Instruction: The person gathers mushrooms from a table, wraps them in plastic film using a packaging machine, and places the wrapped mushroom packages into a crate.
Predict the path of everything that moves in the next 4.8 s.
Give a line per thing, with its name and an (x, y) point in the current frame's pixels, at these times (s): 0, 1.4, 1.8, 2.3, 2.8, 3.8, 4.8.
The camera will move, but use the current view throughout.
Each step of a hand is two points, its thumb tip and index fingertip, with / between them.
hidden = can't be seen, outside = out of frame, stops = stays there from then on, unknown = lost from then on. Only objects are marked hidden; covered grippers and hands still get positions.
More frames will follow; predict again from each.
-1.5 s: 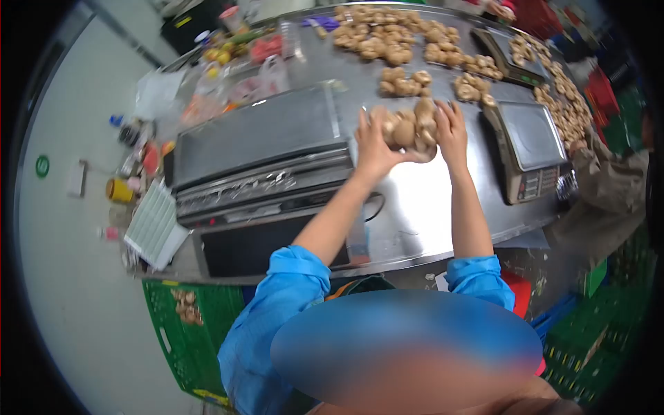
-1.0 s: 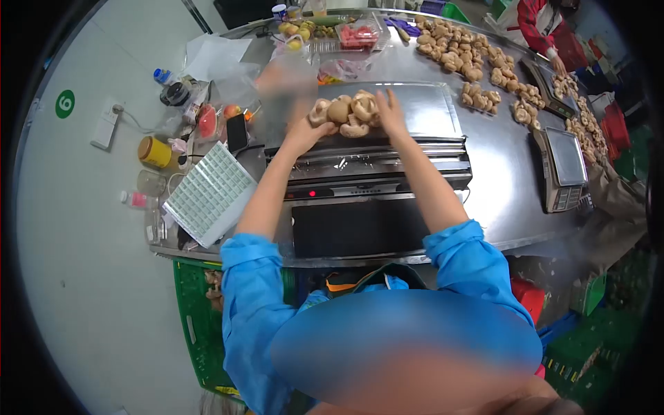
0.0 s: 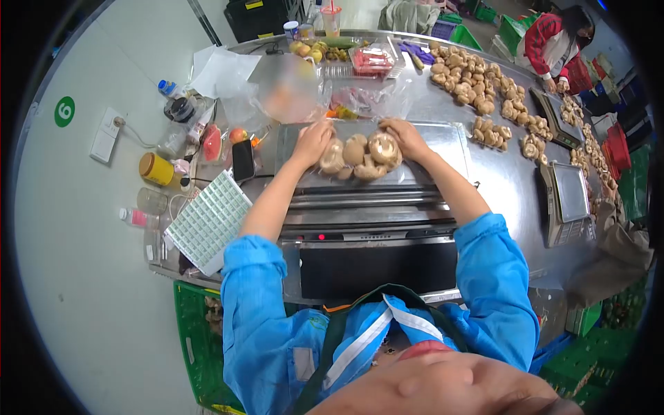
clear tray of brown mushrooms: (359, 156) (373, 335) (347, 369) (221, 364) (223, 344) hidden hidden
clear plastic wrapping film: (359, 171) (374, 208) stops
left hand: (330, 134)/(331, 130) (365, 328)/(371, 323) (327, 364)/(343, 350) (213, 366)/(211, 364) (208, 348)/(204, 348) (522, 178)/(515, 152) (520, 182)/(512, 154)
right hand: (387, 128)/(383, 124) (367, 340)/(361, 330) (367, 350)/(352, 329) (244, 374)/(234, 359) (294, 358)/(291, 346) (532, 151)/(533, 145) (533, 153)/(538, 150)

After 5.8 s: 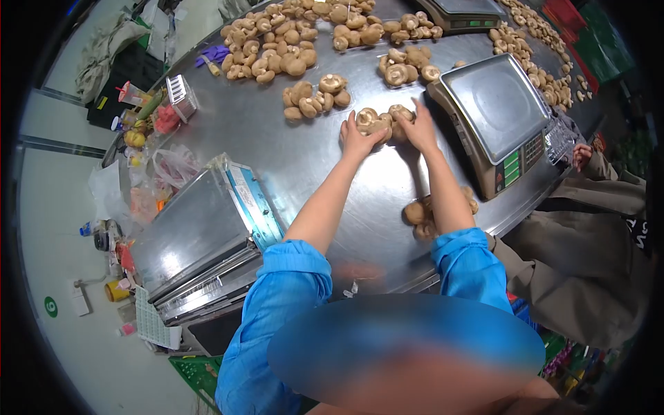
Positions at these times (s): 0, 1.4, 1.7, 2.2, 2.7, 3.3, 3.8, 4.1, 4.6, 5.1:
clear tray of brown mushrooms: (385, 124) (157, 259) (157, 267) (142, 277) (149, 278) (157, 274) (157, 274) (157, 274) (166, 291) (211, 335)
clear plastic wrapping film: (213, 289) (213, 289) (213, 289) (213, 289) (213, 289) (196, 286) (196, 285) (141, 289) (190, 282) (193, 301)
left hand: (385, 131)/(351, 110) (157, 284)/(135, 259) (160, 295)/(132, 272) (139, 297)/(125, 293) (122, 273)/(125, 264) (150, 318)/(151, 315) (160, 313)/(161, 307) (101, 309)/(106, 308) (147, 279)/(155, 273) (194, 336)/(201, 338)
right hand: (397, 114)/(418, 97) (157, 268)/(163, 234) (168, 278)/(169, 249) (146, 280)/(135, 264) (149, 287)/(136, 273) (201, 287)/(195, 282) (198, 294)/(198, 290) (128, 294)/(133, 291) (161, 261)/(167, 257) (237, 325)/(243, 323)

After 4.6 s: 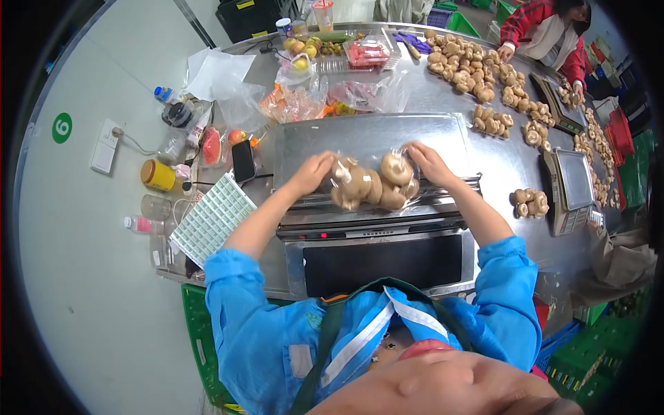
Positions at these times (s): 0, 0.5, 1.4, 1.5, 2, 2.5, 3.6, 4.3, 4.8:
clear tray of brown mushrooms: (373, 182) (375, 257) (385, 343) (366, 354) (235, 385) (238, 365) hidden (241, 366) (241, 366)
clear tray of brown mushrooms: (530, 203) (530, 203) (530, 203) (530, 203) (530, 203) (530, 203) (532, 204) (461, 148) (373, 150)
clear plastic wrapping film: (373, 193) (377, 210) stops
left hand: (333, 159)/(336, 161) (335, 256)/(332, 264) (373, 346)/(384, 335) (367, 359)/(374, 343) (227, 390)/(228, 387) (230, 364)/(232, 369) (537, 200)/(516, 188) (456, 141)/(426, 126) (332, 157)/(324, 137)
right hand: (411, 148)/(403, 150) (420, 251)/(416, 255) (399, 323)/(388, 307) (381, 368)/(358, 340) (263, 387)/(249, 374) (293, 369)/(290, 361) (540, 198)/(541, 193) (477, 145)/(488, 126) (411, 146)/(416, 130)

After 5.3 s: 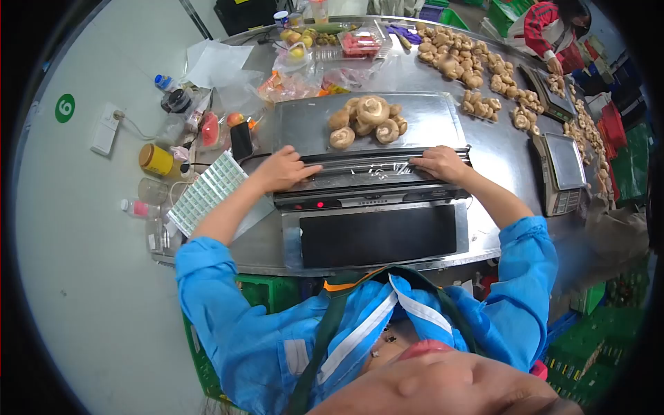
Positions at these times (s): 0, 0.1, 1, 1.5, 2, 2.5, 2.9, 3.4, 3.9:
clear tray of brown mushrooms: (366, 121) (366, 121) (372, 150) (375, 221) (375, 277) (390, 310) (280, 326) (229, 381) (228, 379)
left hand: (303, 176)/(319, 168) (308, 173)/(319, 165) (329, 141)/(331, 144) (332, 216)/(333, 229) (320, 277)/(322, 292) (383, 316)/(388, 301) (301, 334)/(263, 338) (227, 379)/(221, 388) (223, 374)/(222, 374)
right hand: (423, 168)/(415, 161) (420, 164)/(417, 157) (407, 122)/(398, 125) (414, 203)/(408, 213) (425, 270)/(424, 275) (395, 280)/(390, 274) (305, 355)/(278, 319) (272, 372)/(254, 359) (274, 372)/(259, 360)

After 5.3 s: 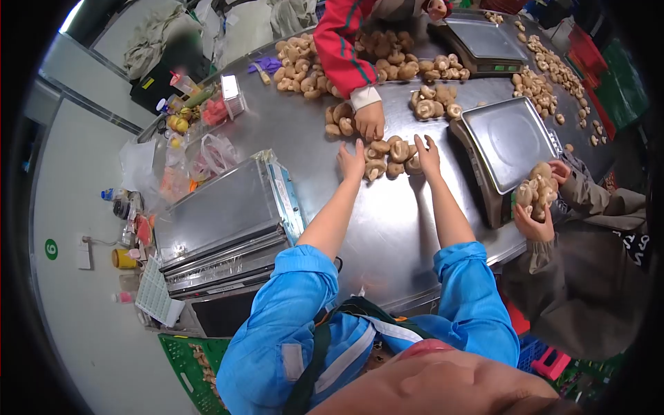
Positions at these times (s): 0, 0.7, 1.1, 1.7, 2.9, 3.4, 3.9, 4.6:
clear tray of brown mushrooms: (391, 158) (394, 158) (395, 157) (386, 181) (187, 235) (171, 248) (171, 248) (181, 266)
clear plastic wrapping film: (223, 269) (223, 269) (223, 269) (223, 269) (223, 269) (219, 259) (208, 265) (220, 258)
left hand: (361, 141)/(343, 143) (358, 147)/(352, 146) (370, 143)/(358, 139) (376, 170)/(367, 159) (169, 232)/(169, 219) (161, 277)/(161, 270) (156, 288)/(153, 280) (168, 257)/(177, 256)
right hand: (415, 138)/(426, 137) (419, 68)/(429, 59) (418, 122)/(431, 122) (398, 176)/(412, 165) (184, 226)/(195, 206) (220, 254)/(221, 249) (209, 273)/(215, 271) (194, 245)/(200, 242)

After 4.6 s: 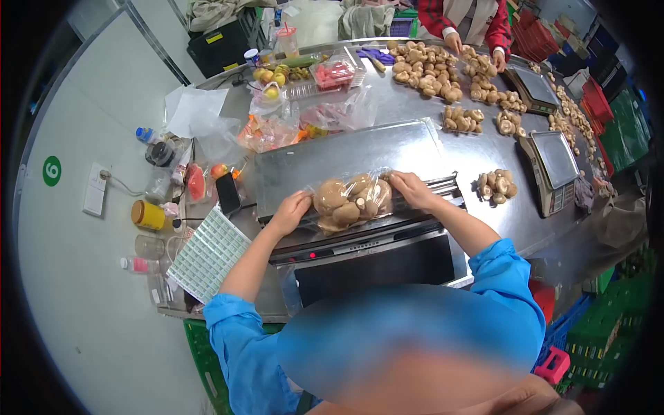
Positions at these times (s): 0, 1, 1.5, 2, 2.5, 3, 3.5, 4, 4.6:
clear tray of brown mushrooms: (353, 201) (380, 318) (364, 375) (254, 367) hidden hidden hidden hidden hidden
clear tray of brown mushrooms: (496, 187) (496, 187) (496, 187) (496, 187) (496, 187) (497, 185) (497, 155) (343, 168) (346, 172)
left hand: (309, 195)/(314, 197) (361, 317)/(370, 314) (349, 365)/(370, 355) (237, 368)/(238, 358) (255, 336)/(244, 331) (497, 181)/(469, 174) (503, 165)/(478, 136) (338, 171)/(304, 151) (274, 224)/(291, 208)
right hand: (390, 175)/(382, 177) (389, 325)/(377, 318) (378, 369)/(349, 336) (281, 387)/(267, 371) (471, 287)/(471, 280) (516, 170)/(515, 167) (510, 155)/(518, 141) (362, 167)/(380, 144) (417, 206)/(399, 199)

